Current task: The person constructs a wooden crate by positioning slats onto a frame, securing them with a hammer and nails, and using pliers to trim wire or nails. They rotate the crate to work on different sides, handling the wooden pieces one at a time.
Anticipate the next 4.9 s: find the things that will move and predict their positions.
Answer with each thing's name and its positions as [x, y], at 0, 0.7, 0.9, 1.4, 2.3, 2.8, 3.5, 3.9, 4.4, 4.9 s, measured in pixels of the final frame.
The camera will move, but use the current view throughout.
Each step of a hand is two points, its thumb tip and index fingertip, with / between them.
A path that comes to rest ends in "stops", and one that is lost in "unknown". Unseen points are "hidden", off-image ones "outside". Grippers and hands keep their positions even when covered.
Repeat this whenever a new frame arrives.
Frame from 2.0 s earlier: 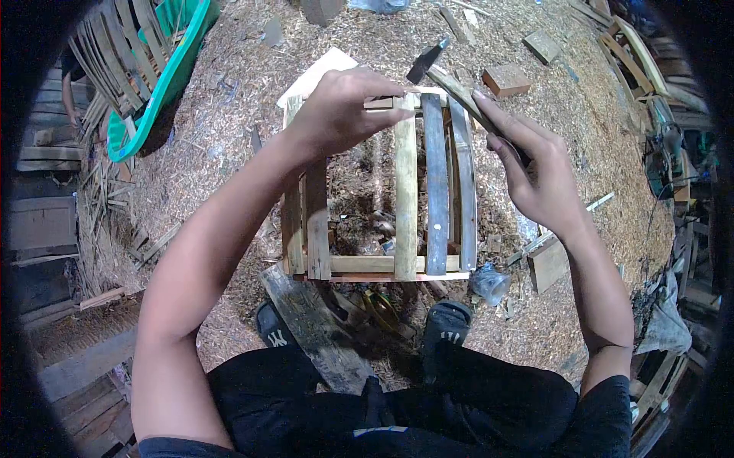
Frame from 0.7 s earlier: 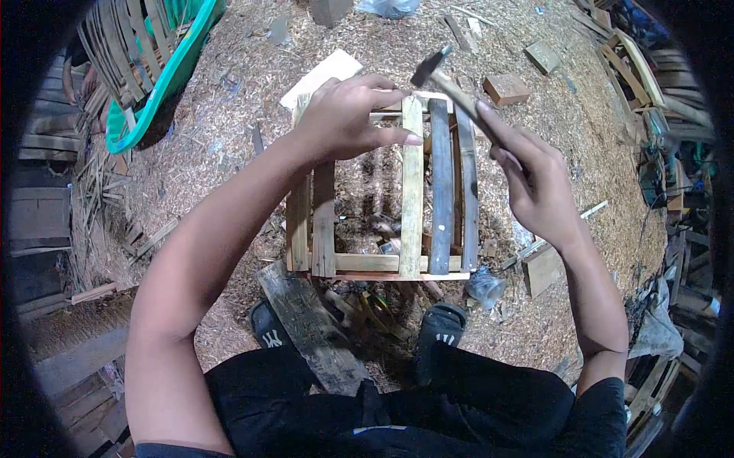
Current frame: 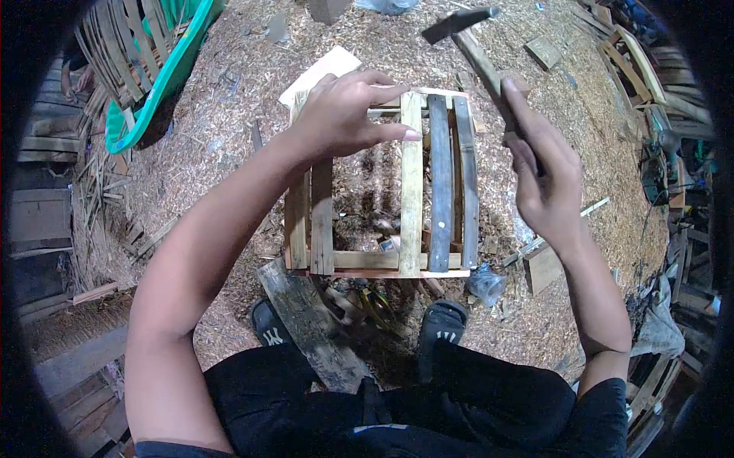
hammer with wooden handle: [483, 66] [468, 89] [474, 91] [462, 102] [453, 104] [459, 87] [455, 100] [468, 83] [516, 50] [451, 109]
left hand: [410, 140]/[404, 97] [416, 140]/[401, 88] [422, 148]/[398, 81] [418, 153]/[399, 82] [412, 159]/[390, 83] [412, 159]/[394, 83] [412, 160]/[396, 84] [409, 158]/[397, 83] stops
right hand: [513, 150]/[490, 91] [505, 153]/[489, 101] [510, 153]/[494, 102] [505, 158]/[484, 111] [498, 154]/[473, 107] [504, 156]/[470, 108] [503, 162]/[470, 113] [510, 156]/[482, 102] [530, 131]/[529, 59] [491, 166]/[466, 116]

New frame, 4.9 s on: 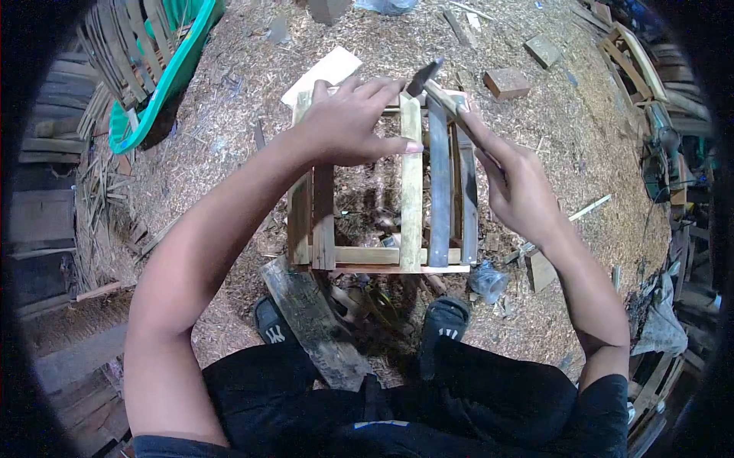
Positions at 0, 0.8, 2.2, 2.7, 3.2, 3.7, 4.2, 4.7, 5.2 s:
hammer with wooden handle: [448, 105] [461, 81] [446, 106] [478, 84] [492, 69] [484, 64] [492, 62] [478, 68] [461, 79]
right hand: [489, 161]/[463, 112] [506, 148]/[477, 94] [502, 144]/[483, 94] [503, 146]/[484, 96] [512, 136]/[504, 78] [499, 162]/[462, 107] [508, 133]/[505, 72] [496, 138]/[472, 79] [496, 139]/[470, 82]

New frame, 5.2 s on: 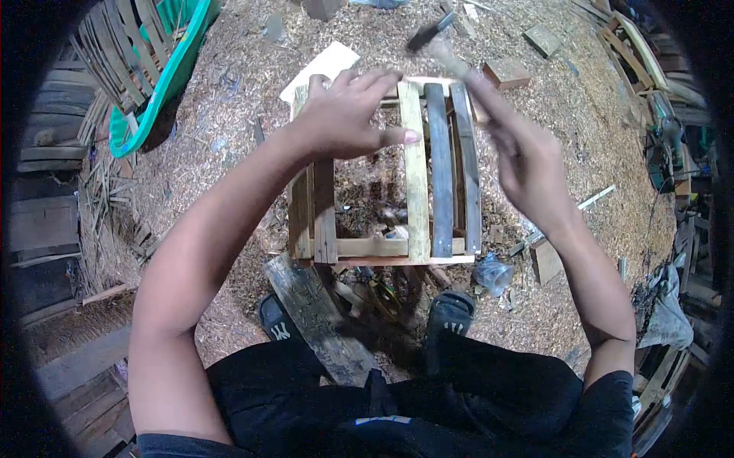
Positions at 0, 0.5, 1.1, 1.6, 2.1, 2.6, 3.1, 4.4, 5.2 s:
hammer with wooden handle: [458, 69] [468, 79] [443, 121] [445, 109] [446, 119] [445, 116] [445, 100] [466, 104] [474, 114]
left hand: [410, 142]/[394, 68] [420, 150]/[388, 68] [413, 165]/[393, 71] [410, 170]/[390, 74] [404, 167]/[394, 73] [407, 168]/[393, 74] [410, 168]/[394, 75] [405, 172]/[393, 74] [416, 104]/[420, 75]
right hand: [496, 128]/[466, 71] [494, 135]/[478, 90] [486, 149]/[467, 114] [488, 131]/[462, 106] [488, 135]/[461, 110] [489, 140]/[459, 119] [489, 125]/[465, 100] [477, 134]/[465, 105] [476, 150]/[477, 110]

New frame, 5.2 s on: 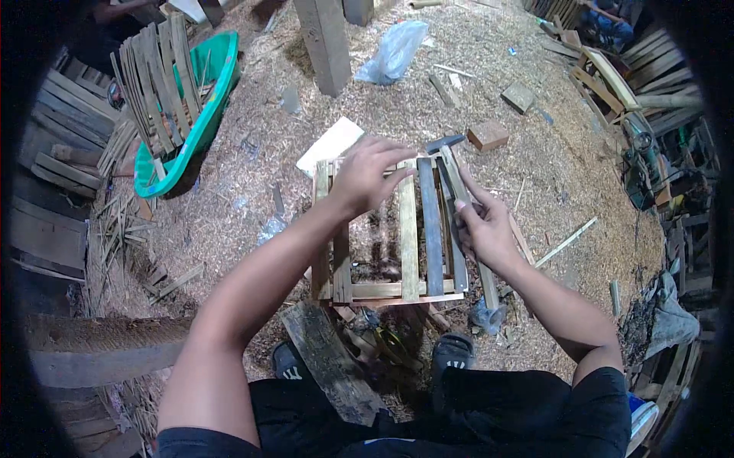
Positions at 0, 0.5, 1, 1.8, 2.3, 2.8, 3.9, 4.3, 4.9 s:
hammer with wooden handle: [455, 177] [452, 177] [460, 185] [448, 189] [448, 184] [448, 183] [449, 193] [433, 197] [439, 198]
left hand: [411, 174]/[414, 151] [408, 164]/[407, 159] [407, 164]/[395, 161] [406, 164]/[397, 162] [404, 161]/[398, 162] [409, 161]/[397, 160] [418, 221]/[392, 153] [414, 214]/[396, 153] [416, 215]/[395, 154]
right hand: [458, 206]/[457, 174] [452, 205]/[459, 168] [453, 200]/[468, 164] [410, 239]/[464, 167] [412, 236]/[462, 167] [413, 238]/[465, 168] [450, 210]/[457, 175] [431, 213]/[433, 180] [433, 214]/[438, 185]

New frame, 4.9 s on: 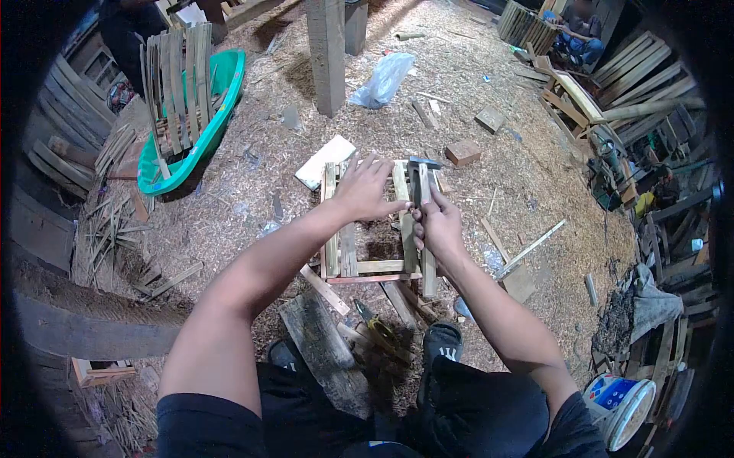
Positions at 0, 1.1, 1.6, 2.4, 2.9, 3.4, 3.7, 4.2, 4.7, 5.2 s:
hammer with wooden handle: [425, 190] [420, 178] [429, 186] [419, 191] [417, 178] [417, 180] [424, 172] [425, 164] [417, 160] [415, 144]
left hand: [407, 206]/[388, 159] [411, 220]/[387, 157] [410, 220]/[383, 166] [402, 231]/[399, 210] [403, 233]/[410, 203] [402, 233]/[407, 202] [409, 237]/[407, 204] [406, 239]/[411, 210] stops
right hand: [421, 201]/[424, 181] [433, 207]/[431, 179] [441, 210]/[440, 184] [456, 207]/[428, 181] [449, 197]/[426, 175] [448, 197]/[428, 175] [448, 191]/[434, 168] [449, 188]/[436, 165] [448, 186]/[429, 162] [447, 177]/[429, 149]

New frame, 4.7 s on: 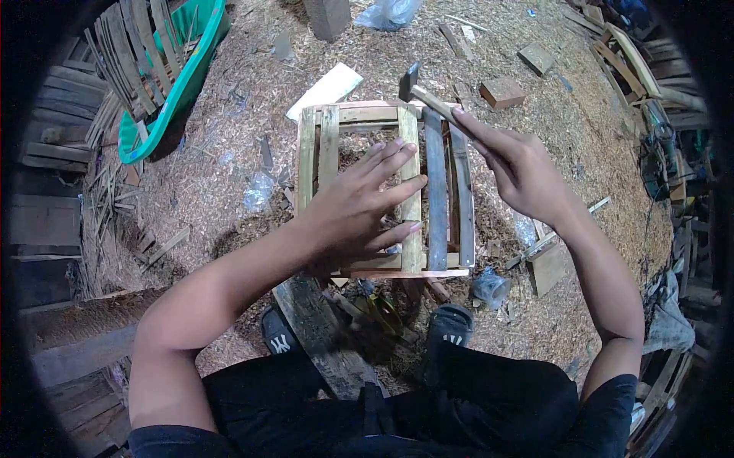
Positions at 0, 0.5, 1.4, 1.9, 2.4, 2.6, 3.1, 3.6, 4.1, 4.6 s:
hammer with wooden handle: [438, 106] [433, 83] [440, 98] [440, 95] [435, 117] [442, 114] [449, 88] [452, 87] stops
right hand: [484, 153]/[457, 112] [484, 142]/[458, 94] [489, 154]/[462, 110] [485, 152]/[461, 107] [486, 166]/[454, 130] [483, 154]/[456, 118] [489, 139]/[467, 101] [490, 141]/[469, 100] [485, 147]/[462, 108] [488, 151]/[464, 114]

